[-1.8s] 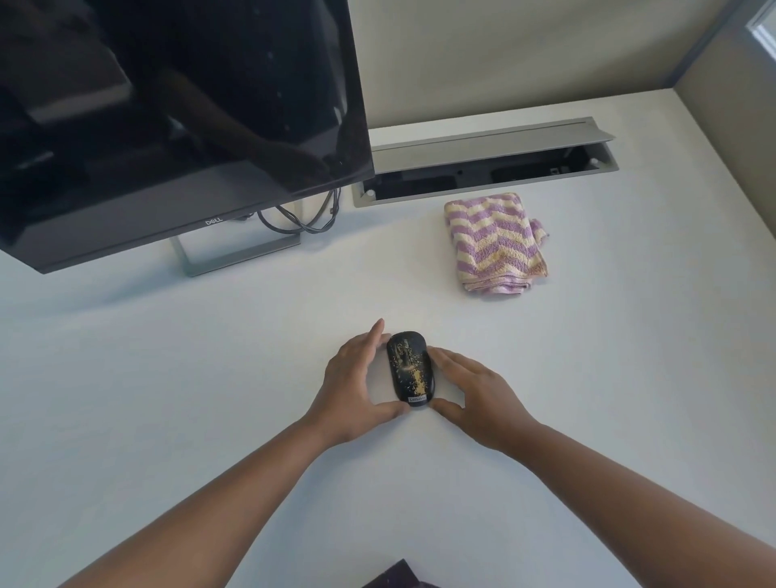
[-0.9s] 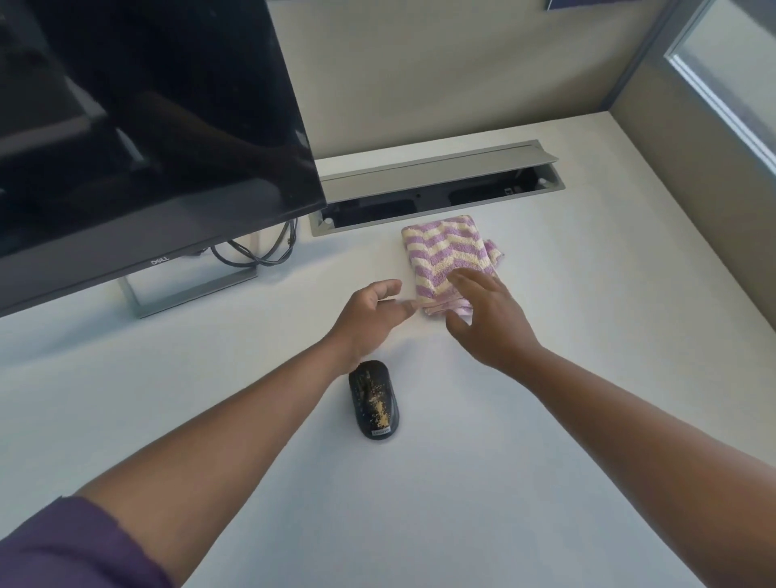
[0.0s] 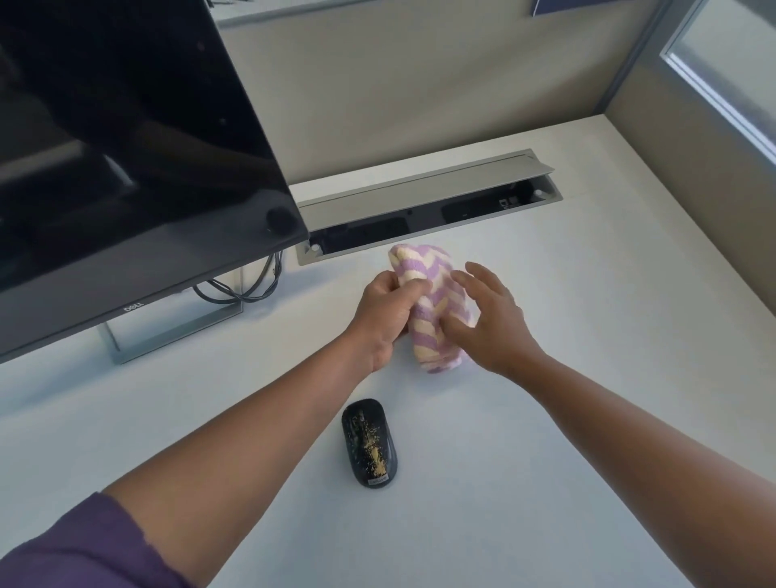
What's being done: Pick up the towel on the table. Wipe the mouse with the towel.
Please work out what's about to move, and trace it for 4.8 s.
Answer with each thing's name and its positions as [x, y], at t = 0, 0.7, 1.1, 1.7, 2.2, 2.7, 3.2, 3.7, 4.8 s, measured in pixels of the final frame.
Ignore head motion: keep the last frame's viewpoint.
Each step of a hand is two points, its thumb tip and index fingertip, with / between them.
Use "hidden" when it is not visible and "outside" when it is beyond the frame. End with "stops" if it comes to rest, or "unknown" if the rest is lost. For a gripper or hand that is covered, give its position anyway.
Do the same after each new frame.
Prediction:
purple and cream chevron towel: [430, 308] [418, 494] [417, 535] outside [289, 563] [303, 495] [313, 479] [313, 484] [309, 495]
left hand: [429, 285]/[423, 280] [404, 454]/[416, 427] [384, 478]/[381, 465] [376, 581]/[358, 476] [317, 530]/[318, 449] [322, 451]/[325, 397] [325, 431]/[336, 393] [321, 437]/[347, 398] [329, 448]/[346, 409]
right hand: [442, 315]/[451, 274] [403, 462]/[443, 378] [412, 491]/[398, 469] [343, 537]/[314, 507] [361, 518]/[330, 495] [379, 496]/[378, 396] [376, 486]/[371, 401] stops

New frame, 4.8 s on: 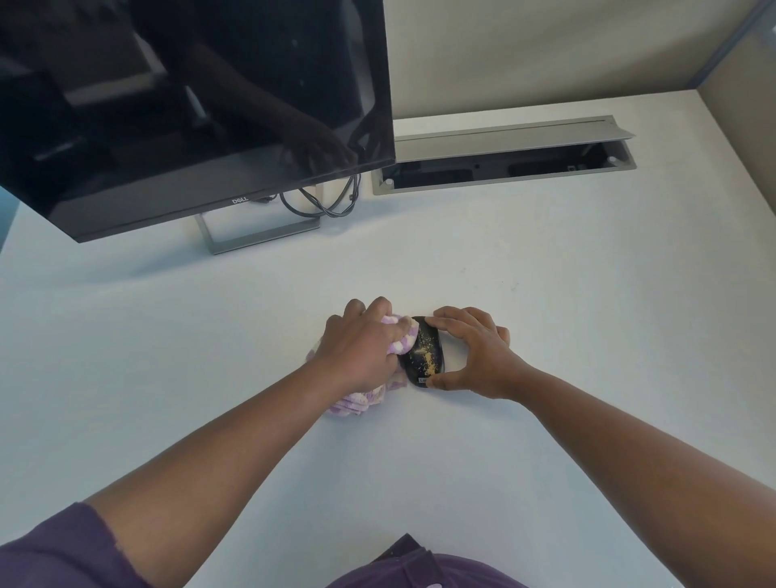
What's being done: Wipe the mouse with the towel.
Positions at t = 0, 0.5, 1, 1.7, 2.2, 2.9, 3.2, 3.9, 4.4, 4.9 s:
purple and cream chevron towel: [366, 382] [375, 378] [376, 390] [380, 400] [377, 415] [380, 443] [376, 466] [416, 417] [452, 393] [486, 395]
left hand: [388, 348]/[405, 321] [388, 330]/[408, 310] [382, 347]/[413, 319] [389, 353]/[415, 324] [387, 377]/[418, 349] [393, 407]/[420, 379] [398, 409]/[423, 401] [422, 362]/[432, 376] [436, 384]/[445, 354] [474, 385]/[479, 376]
right hand: [426, 382]/[427, 317] [426, 382]/[427, 317] [425, 383]/[428, 317] [425, 383]/[427, 318] [424, 383]/[427, 319] [425, 384]/[430, 319] [428, 379]/[436, 314] [437, 386]/[430, 379] [493, 368]/[450, 355] [507, 348]/[458, 346]

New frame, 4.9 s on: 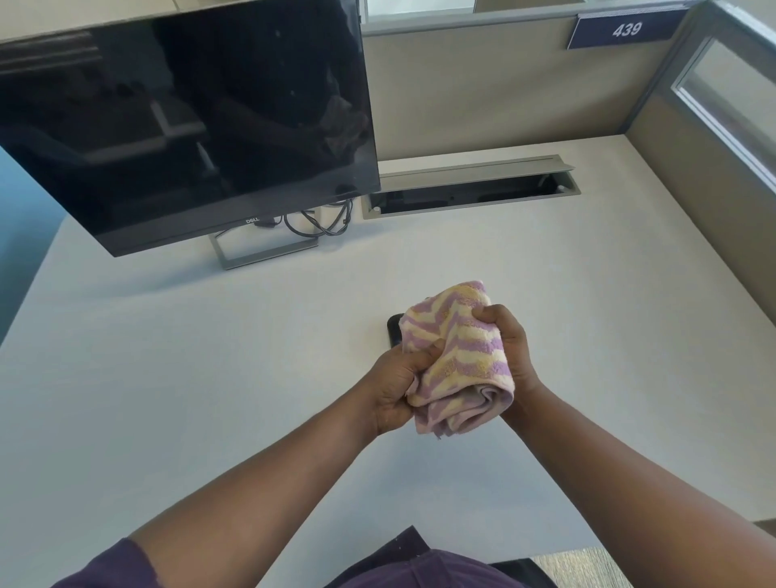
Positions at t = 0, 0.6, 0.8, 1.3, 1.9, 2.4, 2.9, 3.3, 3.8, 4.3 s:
purple and cream chevron towel: [457, 358] [466, 365] [478, 372] [460, 379] [480, 378] [472, 371] [453, 362] [457, 361] [454, 356] [457, 367]
left hand: [447, 350]/[453, 349] [462, 358]/[449, 313] [471, 368]/[467, 326] [471, 375]/[474, 347] [404, 367]/[392, 314] [408, 366]/[396, 318] [404, 366]/[394, 329] [404, 368]/[394, 335] [402, 368]/[393, 338] [402, 368]/[388, 339]
right hand: [469, 312]/[432, 318] [470, 325]/[443, 309] [472, 325]/[447, 313] [434, 337]/[444, 337] [445, 326]/[455, 327] [445, 338]/[439, 321] [435, 328]/[411, 311] [430, 328]/[410, 323] [424, 325]/[402, 321] [430, 339]/[404, 338]

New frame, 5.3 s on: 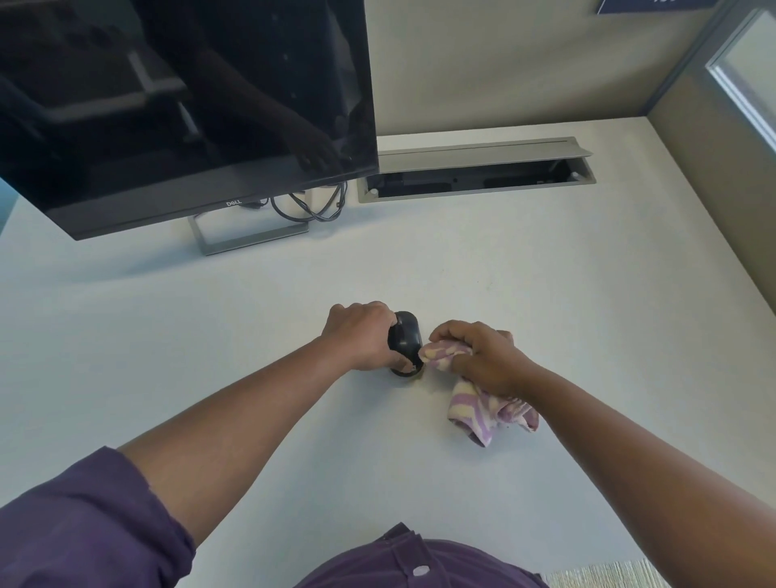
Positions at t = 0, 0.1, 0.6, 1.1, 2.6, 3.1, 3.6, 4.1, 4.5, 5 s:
purple and cream chevron towel: [481, 396] [481, 395] [454, 364] [452, 375] [448, 359] [438, 349] [442, 348] [451, 374] [438, 357] [467, 362]
right hand: [447, 363]/[433, 350] [450, 355]/[434, 349] [450, 324]/[428, 311] [419, 324]/[420, 330] [415, 310]/[403, 316] [403, 299]/[401, 297] [414, 307]/[412, 288] [411, 335]/[418, 319] [397, 314]/[409, 304] [413, 329]/[419, 317]

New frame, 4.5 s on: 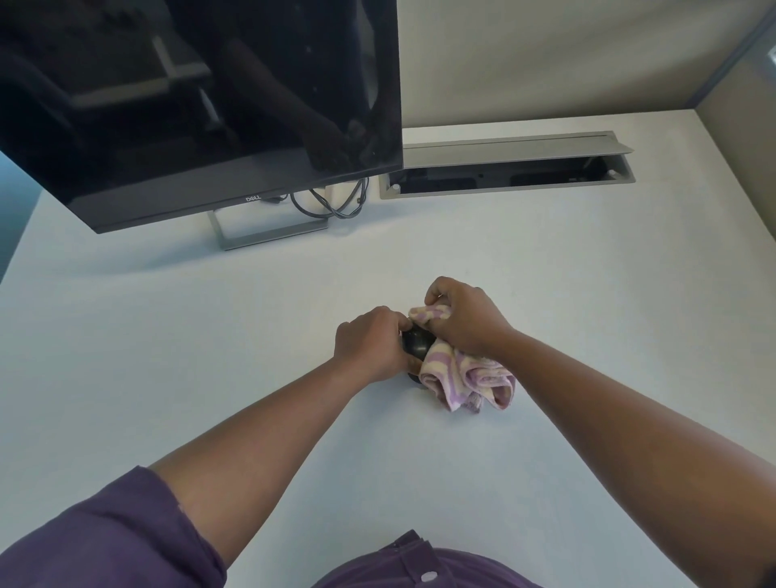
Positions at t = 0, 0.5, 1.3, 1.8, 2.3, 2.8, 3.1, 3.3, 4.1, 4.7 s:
purple and cream chevron towel: [460, 366] [490, 374] [458, 351] [478, 381] [501, 391] [407, 379] [389, 380] [387, 373] [366, 353] [370, 356]
left hand: [430, 370]/[407, 350] [432, 375]/[412, 342] [432, 369]/[409, 343] [431, 372]/[411, 338] [426, 357]/[406, 330] [395, 336]/[410, 317] [393, 349]/[404, 320] [391, 336]/[392, 320] [396, 326]/[401, 318] [411, 320]/[419, 306]
right hand: [418, 319]/[431, 309] [434, 337]/[442, 324] [427, 309]/[418, 299] [431, 327]/[448, 321] [462, 346]/[466, 328] [409, 317]/[417, 310] [388, 303]/[405, 309] [386, 299]/[410, 315] [430, 363]/[433, 340] [429, 361]/[432, 341]

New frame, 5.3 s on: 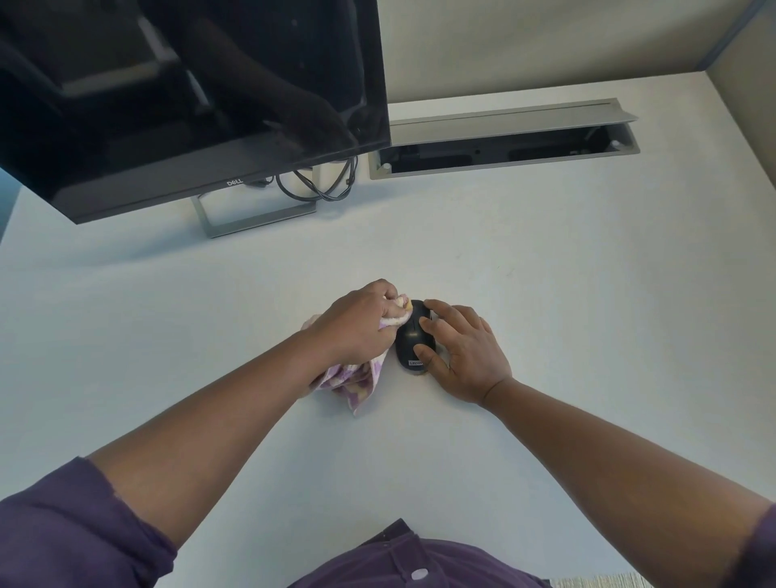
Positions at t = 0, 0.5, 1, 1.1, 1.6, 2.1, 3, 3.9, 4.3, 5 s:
purple and cream chevron towel: [359, 360] [350, 337] [353, 318] [351, 320] [347, 338] [342, 287] [344, 325] [336, 297] [329, 299] [318, 303]
left hand: [393, 321]/[408, 318] [392, 305]/[403, 299] [391, 306]/[408, 313] [390, 309]/[403, 316] [384, 322]/[398, 322] [402, 303]/[413, 312] [391, 308]/[398, 307] [415, 303]/[425, 307] [412, 304]/[414, 307] [398, 299]/[404, 303]

